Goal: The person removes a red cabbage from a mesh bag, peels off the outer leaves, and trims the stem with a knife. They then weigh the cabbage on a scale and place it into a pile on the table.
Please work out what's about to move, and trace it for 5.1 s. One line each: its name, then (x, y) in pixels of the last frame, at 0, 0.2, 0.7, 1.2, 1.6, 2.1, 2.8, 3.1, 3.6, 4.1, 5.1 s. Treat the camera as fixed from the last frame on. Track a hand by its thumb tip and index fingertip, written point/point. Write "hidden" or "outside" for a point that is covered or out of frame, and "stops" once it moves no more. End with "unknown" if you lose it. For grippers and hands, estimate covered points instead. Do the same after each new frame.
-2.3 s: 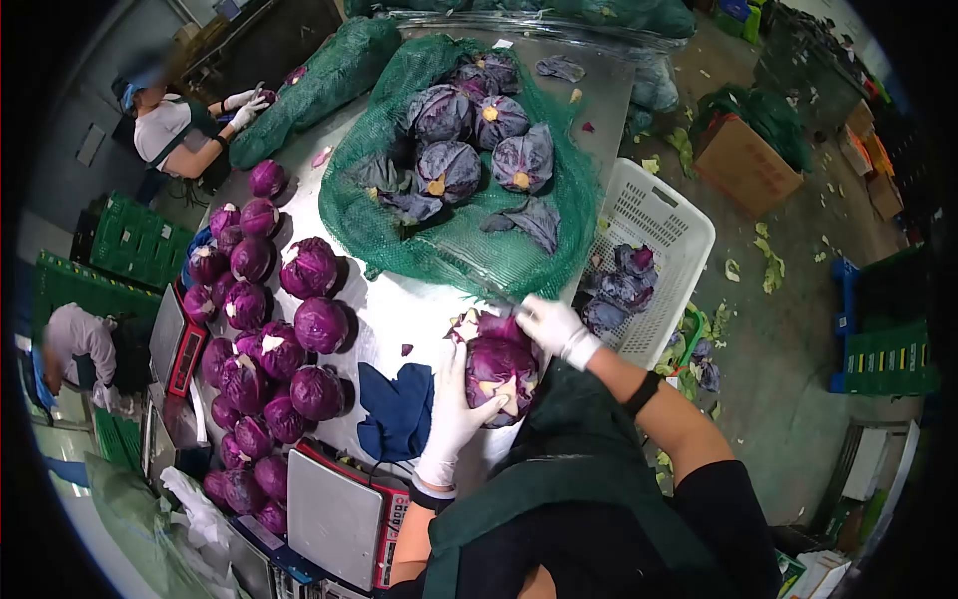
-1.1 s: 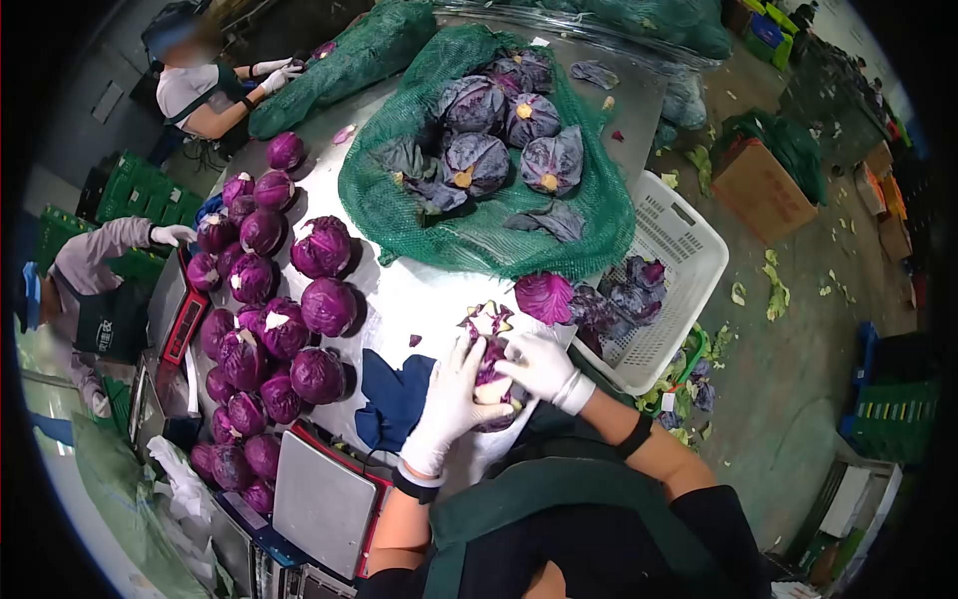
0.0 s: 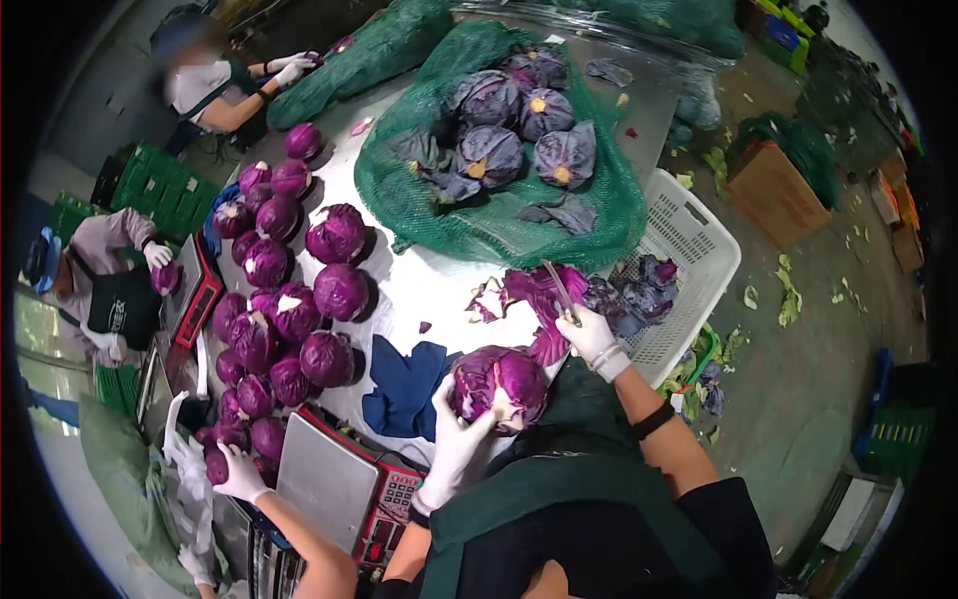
red cabbage: (498, 388) (515, 367) (526, 328) (540, 315) (545, 316) (550, 323) (528, 327) (520, 333) (540, 321) (541, 318) (546, 337)
small knife: (561, 292) (537, 312) (549, 294) (549, 303) (558, 256) (553, 269) (545, 289) (599, 350) (562, 309) (554, 307) (538, 303)
bunch of loose cabbage leaves: (536, 307) (517, 311) (459, 324) stops
left hand: (507, 416)/(454, 373) (519, 390)/(470, 350) (508, 360)/(492, 301) (550, 343)/(513, 284) (548, 332)/(515, 280) (547, 333)/(515, 286) (540, 370)/(484, 314) (532, 364)/(471, 311) (545, 364)/(492, 303) (524, 361)/(498, 287) (562, 358)/(518, 293)
right hand: (556, 323)/(563, 326) (554, 319)/(561, 312) (554, 338)/(565, 293) (570, 324)/(583, 284) (575, 273)/(574, 262) (569, 252)/(571, 249) (544, 335)/(566, 300) (585, 328)/(597, 316) (562, 339)/(571, 296) (587, 330)/(593, 291) (562, 318)/(556, 279)

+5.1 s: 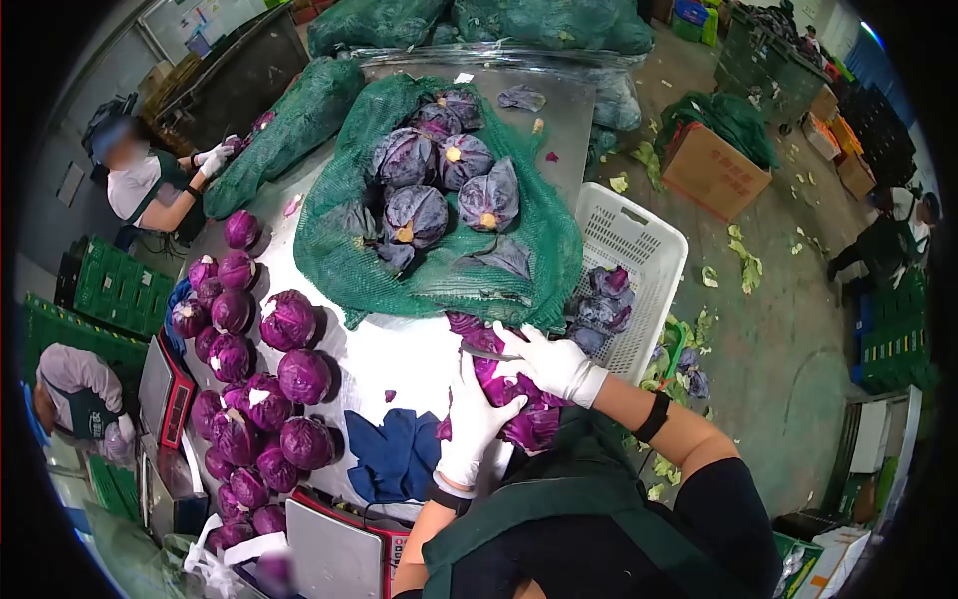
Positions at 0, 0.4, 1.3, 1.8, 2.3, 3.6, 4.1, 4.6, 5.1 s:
red cabbage: (501, 385) (498, 384) (453, 379) (423, 407) (430, 407) (465, 394) (470, 407) (486, 408) (480, 397)
small knife: (486, 355) (503, 288) (458, 338) (458, 372) (469, 386) (455, 375) (486, 346) (501, 338) (532, 383)
left hand: (523, 400)/(466, 350) (510, 421)/(455, 373) (475, 397)/(422, 367) (422, 420)/(384, 406) (441, 425)/(391, 409) (483, 409)/(429, 377) (485, 436)/(431, 408) (485, 447)/(471, 389) (496, 414)/(448, 383)
right hand: (513, 364)/(498, 329) (506, 298)/(512, 289) (464, 369)/(463, 330) (458, 380)/(451, 368) (476, 395)/(478, 377) (480, 381)/(475, 354) (488, 368)/(493, 334) (518, 356)/(512, 333) (528, 387)/(521, 375)

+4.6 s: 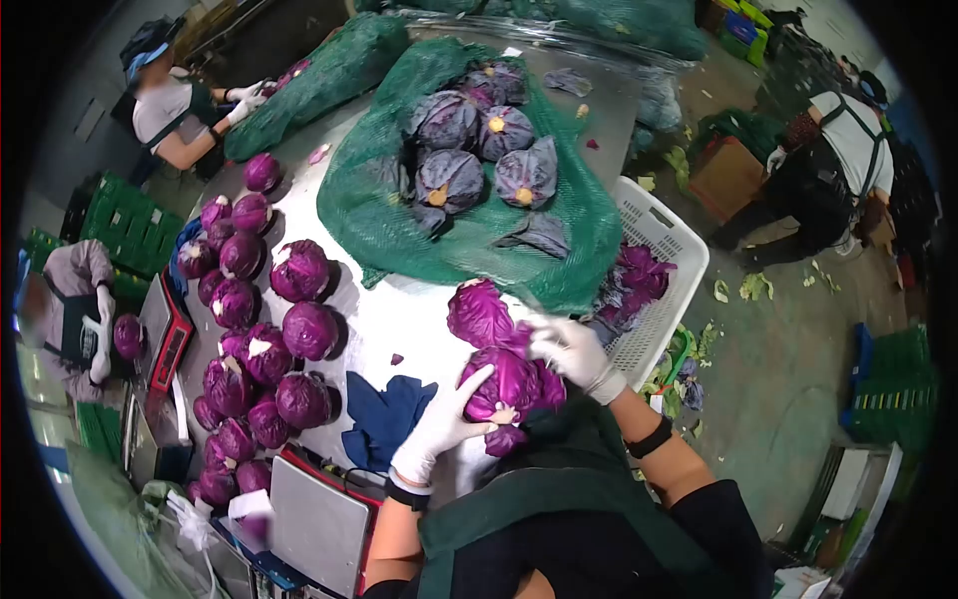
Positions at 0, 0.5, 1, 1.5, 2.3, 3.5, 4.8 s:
red cabbage: (500, 388) (495, 375) (516, 368) (495, 374) (467, 357) (455, 379) (454, 347)
small knife: (525, 317) (548, 368) (526, 368) (504, 367) (550, 316) (486, 340) (508, 366)
large purple cabbage leaf: (481, 311) (481, 311) (521, 308) (518, 300) stops
left hand: (493, 427)/(488, 366) (509, 395)/(464, 356) (535, 399)/(483, 350) (516, 398)/(458, 366) (476, 369)/(425, 345) (458, 391)/(407, 373) (442, 379)/(409, 344)
right hand: (540, 339)/(538, 315) (544, 372)/(537, 359) (544, 346)/(540, 336) (518, 382)/(538, 334) (536, 342)/(548, 305) (484, 365)/(487, 358) (495, 393)/(515, 349)

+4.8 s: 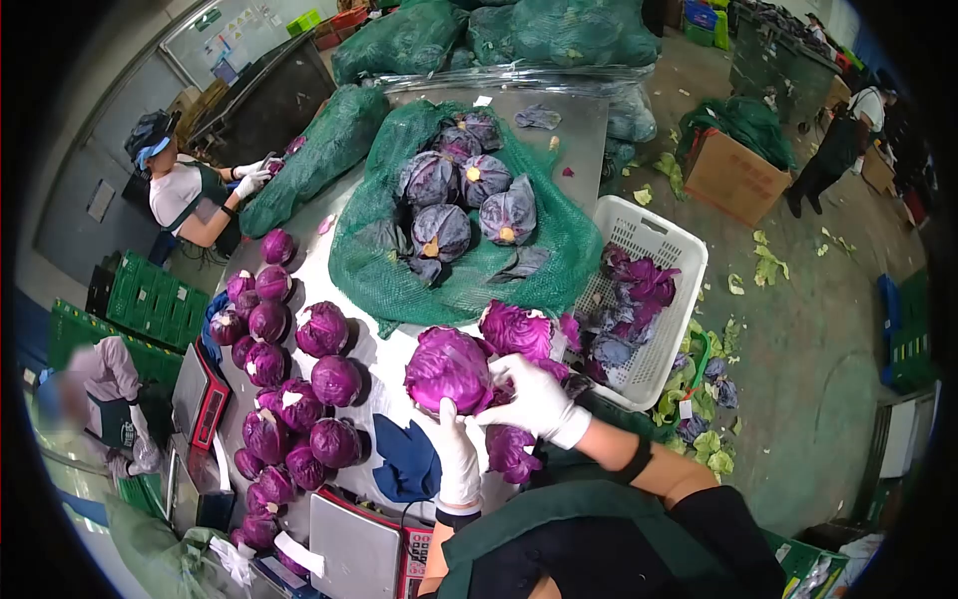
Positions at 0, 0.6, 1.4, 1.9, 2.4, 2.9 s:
red cabbage: (449, 373) (421, 383) (456, 407) (419, 426) (397, 396) (410, 430)
small knife: (498, 383) (490, 393) (477, 362) (601, 267) (457, 435) (404, 386)
torn cabbage leaf piece: hidden hidden (455, 374) (575, 285) hidden hidden
left hand: (439, 400)/(414, 377) (405, 429)/(394, 378) (466, 447)/(403, 386) (443, 437)/(423, 407) (441, 411)/(395, 393) (429, 437)/(399, 412)
right hand: (489, 408)/(503, 368) (476, 404)/(474, 374) (487, 376)/(480, 353) (598, 288)/(601, 275) (476, 476)/(467, 469) (415, 433)/(392, 370)

